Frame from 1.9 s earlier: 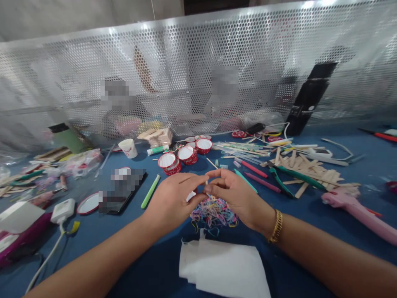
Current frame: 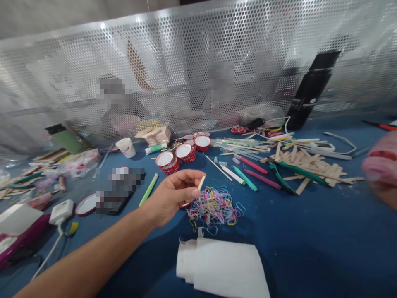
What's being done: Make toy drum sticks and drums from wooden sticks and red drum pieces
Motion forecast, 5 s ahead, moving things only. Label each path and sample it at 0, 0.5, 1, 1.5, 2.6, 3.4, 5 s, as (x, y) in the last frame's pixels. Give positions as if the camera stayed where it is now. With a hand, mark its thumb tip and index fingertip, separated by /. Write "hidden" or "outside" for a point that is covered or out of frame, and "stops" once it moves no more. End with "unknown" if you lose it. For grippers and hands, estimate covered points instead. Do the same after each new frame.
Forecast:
pink hot glue gun: hidden (263, 205) (271, 211) (269, 212) (268, 209) (267, 210) hidden
short pale wooden stick: (201, 184) (198, 181) (201, 186) (202, 188) (201, 189) (201, 188) (184, 168)
left hand: (202, 194)/(204, 178) (197, 192)/(200, 177) (200, 195)/(203, 180) (201, 198)/(205, 183) (201, 198)/(204, 183) (200, 197)/(204, 183) (183, 177)/(187, 163)

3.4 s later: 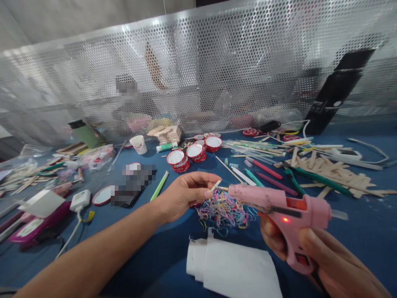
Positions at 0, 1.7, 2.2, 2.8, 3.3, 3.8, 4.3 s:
pink hot glue gun: (287, 214) hidden (364, 214) stops
short pale wooden stick: (215, 186) (199, 165) (193, 162) (193, 165) (195, 168) stops
red toy drum with green handle: (198, 199) (198, 199) (190, 196) (220, 186) (215, 203) (214, 205) (213, 206)
left hand: (214, 195)/(218, 182) (199, 174)/(202, 161) (193, 168)/(195, 157) (192, 174)/(196, 160) (193, 176)/(199, 165) stops

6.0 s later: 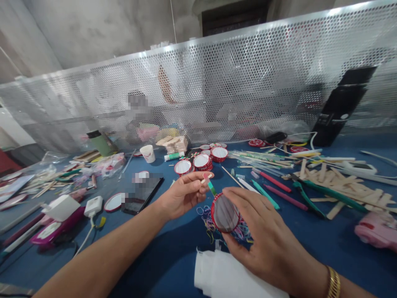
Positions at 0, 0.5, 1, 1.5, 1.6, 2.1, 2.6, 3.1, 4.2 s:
red toy drum with green handle: (225, 213) (225, 214) (232, 199) (228, 192) (227, 190) (227, 192) (226, 193) (223, 196) (217, 206)
left hand: (201, 184)/(210, 177) (203, 186)/(209, 178) (220, 194)/(220, 197) (221, 190)/(212, 200) (221, 189)/(211, 199) (218, 188)/(210, 198) (217, 189)/(210, 199) (206, 175)/(210, 171) (201, 170)/(213, 173)
right hand: (230, 227)/(223, 195) (230, 228)/(223, 196) (231, 210)/(235, 183) (230, 205)/(236, 174) (231, 204)/(235, 175) (232, 206)/(233, 179) (232, 205)/(231, 181) (230, 209)/(228, 185) (223, 222)/(222, 192)

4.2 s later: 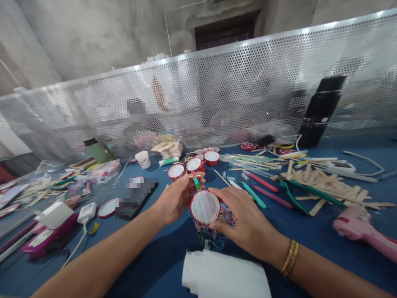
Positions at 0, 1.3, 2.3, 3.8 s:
red toy drum with green handle: (205, 207) (206, 206) (205, 207) (210, 191)
left hand: (189, 174)/(202, 176) (190, 176)/(203, 176) (191, 176)/(201, 175) (204, 190)/(202, 190)
right hand: (210, 222)/(209, 193) (211, 220)/(209, 193) (210, 222)/(209, 192) (217, 206)/(222, 176)

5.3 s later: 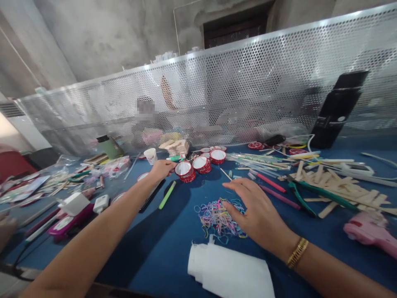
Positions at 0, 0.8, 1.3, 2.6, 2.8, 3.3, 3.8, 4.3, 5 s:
light green marker: (167, 195) (171, 192) (183, 190) (236, 168) (266, 169) (265, 182) hidden hidden hidden
teal marker: (260, 193) (260, 193) (260, 193) (260, 193) (260, 193) (260, 193) (255, 186) (256, 183) (252, 182)
left hand: (178, 166)/(178, 167) (175, 191)/(164, 196) (183, 194)/(178, 201) (198, 187)/(203, 177) (203, 193)/(209, 187) (208, 200)/(214, 196) (216, 192)/(223, 189) (238, 171)/(241, 173) (239, 174)/(244, 175)
right hand: (227, 201)/(225, 186) (222, 212)/(216, 207) (223, 208)/(218, 205) (250, 179)/(247, 175) (283, 174)/(283, 174) (278, 181)/(281, 183) (267, 192)/(272, 194) (268, 188)/(272, 189) (265, 187)/(268, 188)

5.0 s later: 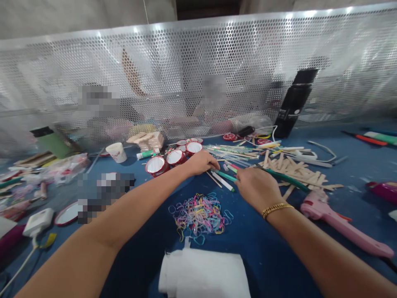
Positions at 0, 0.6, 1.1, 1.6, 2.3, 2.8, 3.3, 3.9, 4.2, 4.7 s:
left hand: (215, 168)/(219, 169) (204, 161)/(213, 164) (205, 167)/(210, 170) (207, 171)/(211, 172) (223, 166)/(227, 168) (222, 168)/(224, 170) (226, 171)/(230, 173) (219, 162)/(223, 163) (223, 160)/(227, 161) (226, 161)/(228, 163)
right hand: (238, 180)/(242, 181) (231, 180)/(237, 181) (231, 183)/(235, 185) (230, 184)/(234, 184) unknown

